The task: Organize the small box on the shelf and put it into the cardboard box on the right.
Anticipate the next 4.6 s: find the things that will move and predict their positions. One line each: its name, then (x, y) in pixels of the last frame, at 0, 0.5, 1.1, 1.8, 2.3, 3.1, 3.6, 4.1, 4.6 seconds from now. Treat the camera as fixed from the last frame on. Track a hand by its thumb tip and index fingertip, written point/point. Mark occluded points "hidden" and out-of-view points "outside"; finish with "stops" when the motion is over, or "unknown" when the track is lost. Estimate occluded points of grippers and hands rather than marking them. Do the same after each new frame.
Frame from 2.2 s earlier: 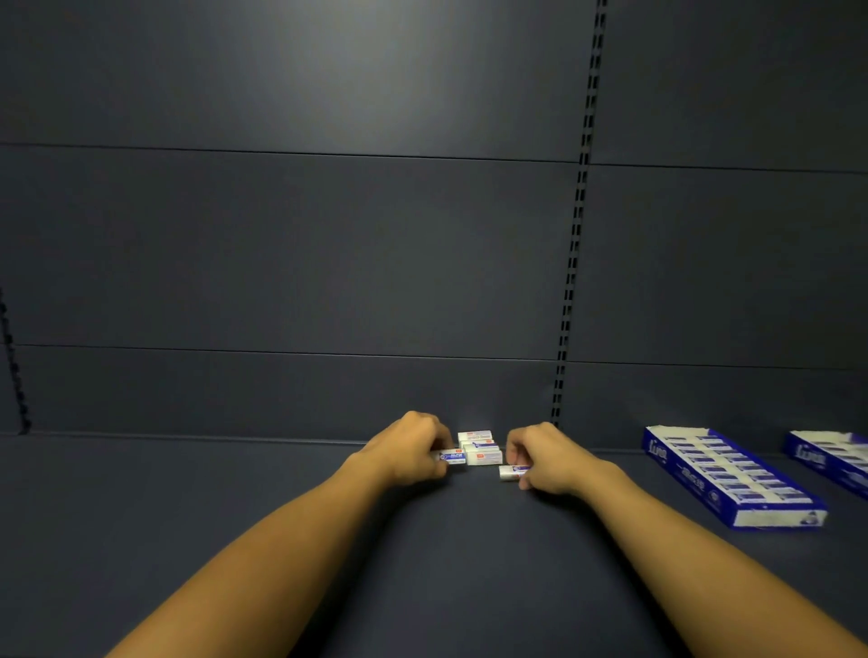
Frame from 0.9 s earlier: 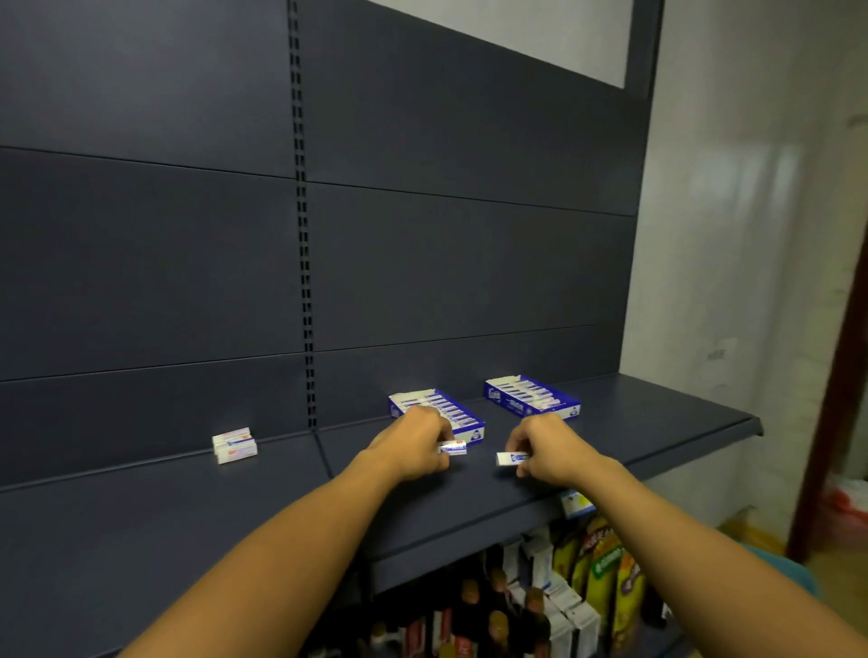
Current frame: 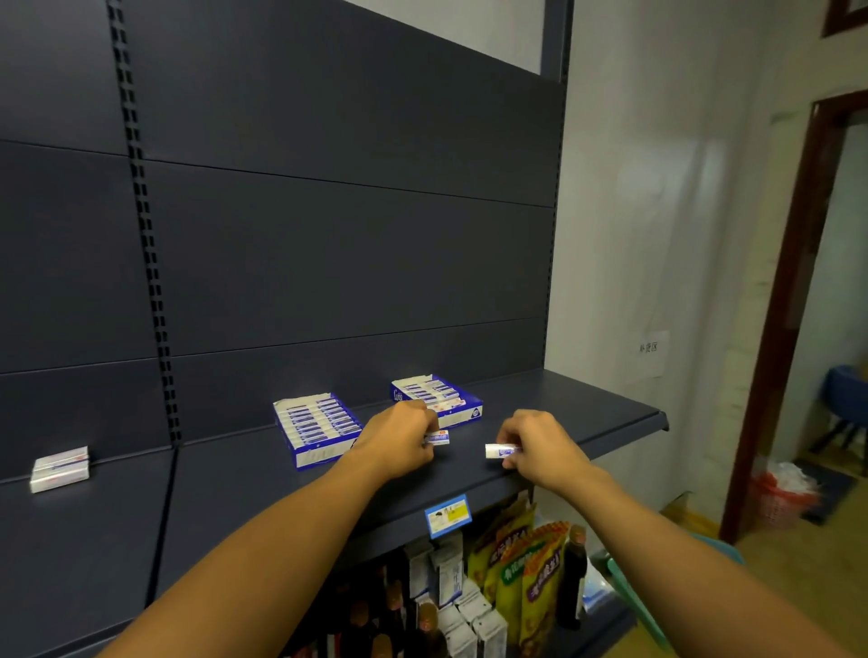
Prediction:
small white and blue box: (437, 437) (434, 394) (433, 388) (435, 390) (438, 397) (438, 403) (434, 402) (434, 402) hidden
small white and blue box: (500, 450) (480, 400) (462, 387) (452, 387) (454, 392) (455, 396) (454, 396) (454, 394) hidden
left hand: (432, 441)/(436, 426) (433, 399)/(432, 384) (432, 392)/(429, 379) (432, 395)/(431, 383) (433, 400)/(431, 391) (434, 400)/(430, 393) (415, 382)/(413, 372) (390, 393)/(389, 382) (339, 408)/(336, 401)
right hand: (503, 462)/(498, 447) (482, 408)/(478, 396) (461, 396)/(455, 384) (450, 394)/(446, 383) (452, 398)/(446, 386) (451, 403)/(447, 391) (451, 404)/(450, 395) (455, 385)/(451, 381) (419, 392)/(408, 389)

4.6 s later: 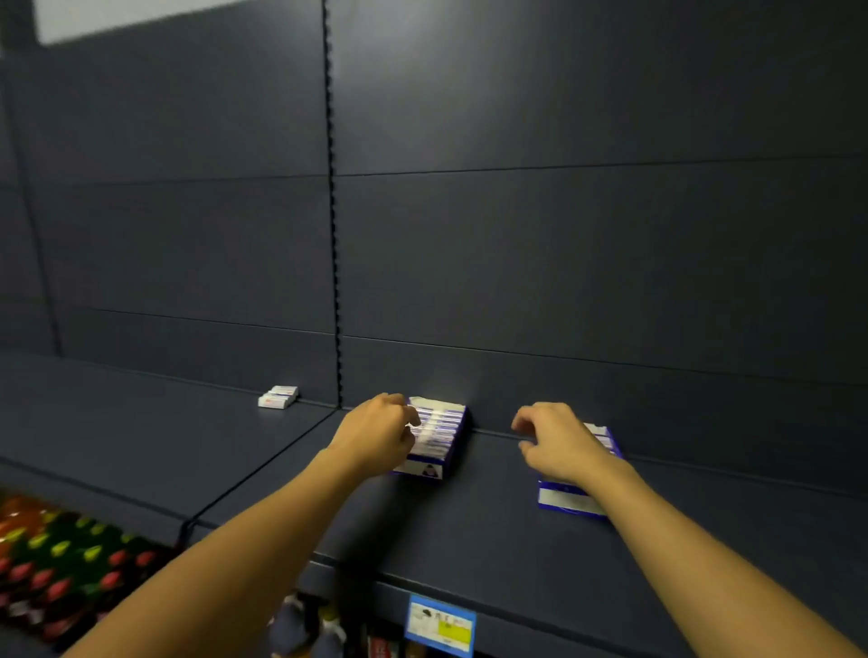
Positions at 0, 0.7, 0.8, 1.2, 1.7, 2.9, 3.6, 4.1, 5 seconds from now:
small white and blue box: (273, 403) (273, 403) (273, 403) (273, 403) (273, 403) (257, 406) (224, 395) (210, 397) (278, 396)
small white and blue box: hidden hidden hidden hidden (265, 396) (265, 396) (261, 397) (266, 398) (297, 393)
left hand: (407, 424)/(418, 415) (205, 444)/(232, 432) (187, 448)/(213, 437) (162, 445)/(188, 433) (215, 410)/(234, 404) (246, 401)/(247, 397) (211, 397)/(217, 388) (196, 396)/(201, 394) (263, 400)/(269, 393)
right hand: (525, 443)/(515, 433) (330, 452)/(326, 443) (312, 454)/(309, 444) (275, 449)/(272, 440) (295, 404)/(291, 399) (297, 393)/(296, 388) (268, 403)/(272, 392) (276, 401)/(276, 394) (304, 401)/(314, 387)

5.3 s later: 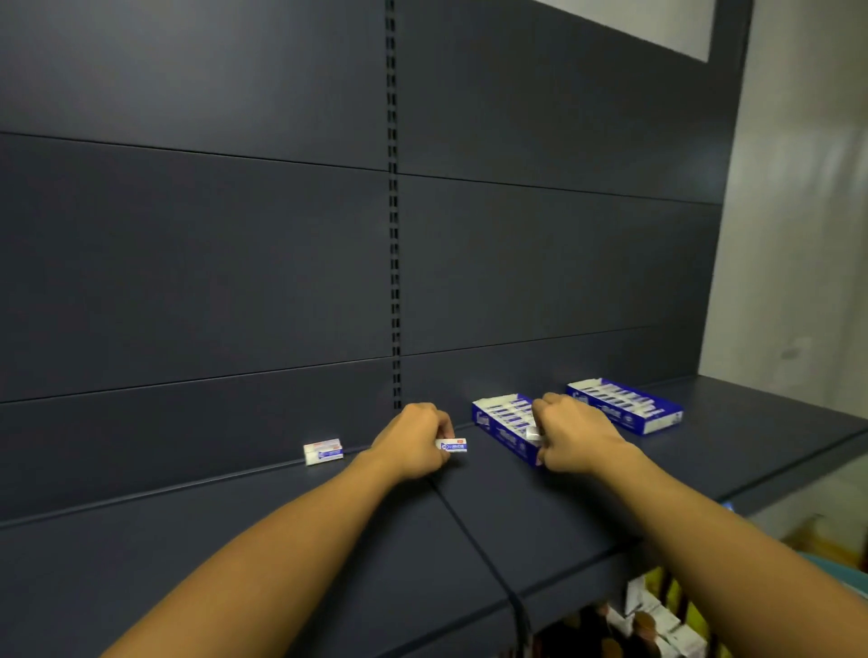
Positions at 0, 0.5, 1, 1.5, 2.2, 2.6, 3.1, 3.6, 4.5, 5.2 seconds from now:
small white and blue box: (452, 445) (563, 439) (647, 442) (634, 405) (624, 383) (628, 394) (631, 404) (633, 413) stops
small white and blue box: (533, 434) (667, 445) (747, 448) (729, 411) (663, 381) (652, 387) (650, 397) (651, 398) (654, 403) (658, 404)
left hand: (446, 452)/(448, 445) (565, 446)/(557, 437) (643, 446)/(645, 439) (634, 408)/(627, 396) (624, 385)/(621, 378) (631, 396)/(624, 388) (636, 404)/(627, 394) (639, 411)/(624, 397) (596, 395)/(595, 389) (591, 396)/(583, 394)
right hand: (540, 445)/(538, 422) (680, 448)/(671, 432) (753, 452)/(735, 428) (733, 412)/(722, 401) (662, 387)/(652, 378) (651, 394)/(643, 386) (650, 404)/(640, 394) (651, 406)/(641, 394) (654, 409)/(654, 402) (648, 389)/(645, 384)

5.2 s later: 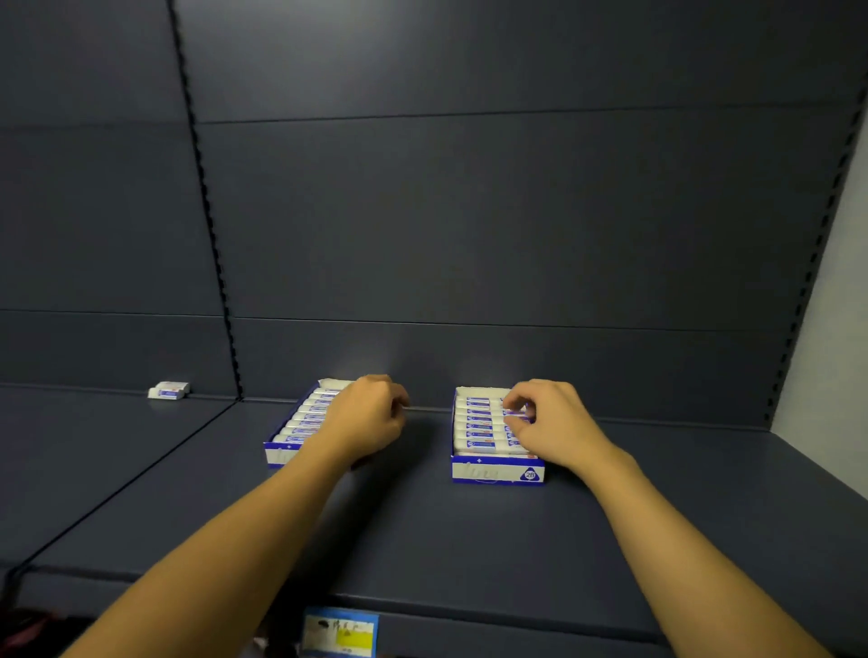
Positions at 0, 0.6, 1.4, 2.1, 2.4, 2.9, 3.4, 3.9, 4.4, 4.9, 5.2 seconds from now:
small white and blue box: (164, 395) (164, 395) (164, 395) (164, 395) (164, 395) (171, 395) (169, 399) (118, 389) (84, 396) (117, 387) (152, 395)
small white and blue box: (174, 387) (174, 387) (174, 387) (174, 387) (174, 387) (174, 387) (174, 387) (169, 386) (165, 391) (180, 389) (196, 406)
left hand: (396, 405)/(405, 401) (230, 418)/(242, 417) outside/(14, 454) (19, 449)/(55, 434) (89, 401)/(114, 390) (150, 396)/(165, 380) (144, 406)/(161, 391) (98, 390)/(110, 384) (63, 399)/(76, 392) (94, 390)/(104, 387) (131, 399)/(137, 393)
right hand: (508, 420)/(505, 411) (397, 411)/(388, 403) (177, 443)/(168, 433) (158, 428)/(151, 418) (184, 397)/(178, 390) (208, 389)/(209, 380) (201, 391)/(203, 383) (167, 390)/(174, 379) (153, 388)/(160, 386) (167, 392)/(171, 381) (188, 407)/(189, 403)

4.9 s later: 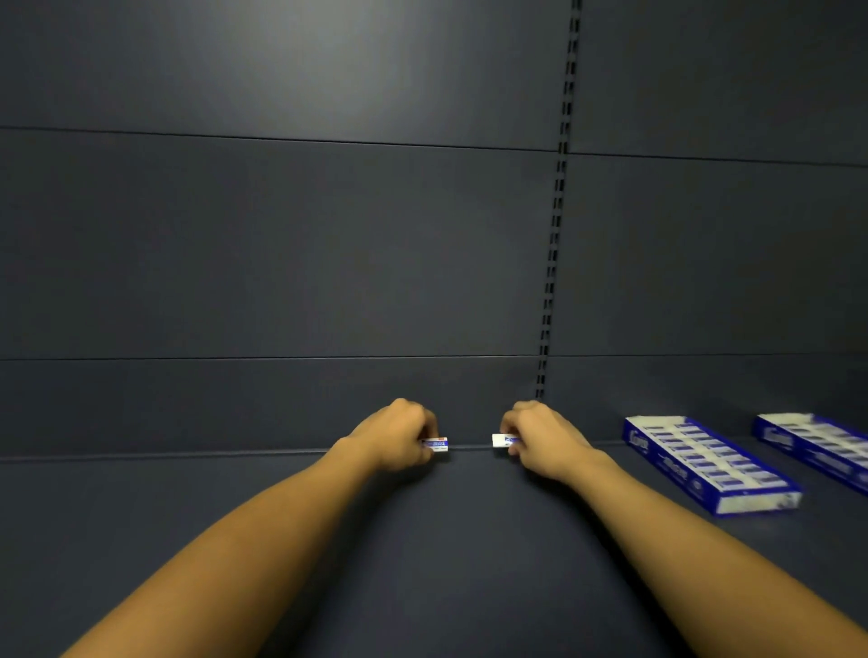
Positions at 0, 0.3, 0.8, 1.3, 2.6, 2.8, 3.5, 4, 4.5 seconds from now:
small white and blue box: (435, 444) (509, 450) (646, 478) (833, 521) outside outside outside stops
small white and blue box: (506, 440) (585, 459) (774, 512) outside outside outside outside outside outside
left hand: (426, 450)/(430, 445) (498, 456)/(501, 449) (637, 481)/(637, 472) (820, 526)/(812, 517) outside outside outside outside (857, 447)/(854, 442)
right hand: (512, 445)/(506, 431) (599, 460)/(589, 455) (796, 519)/(780, 507) outside outside outside outside outside outside

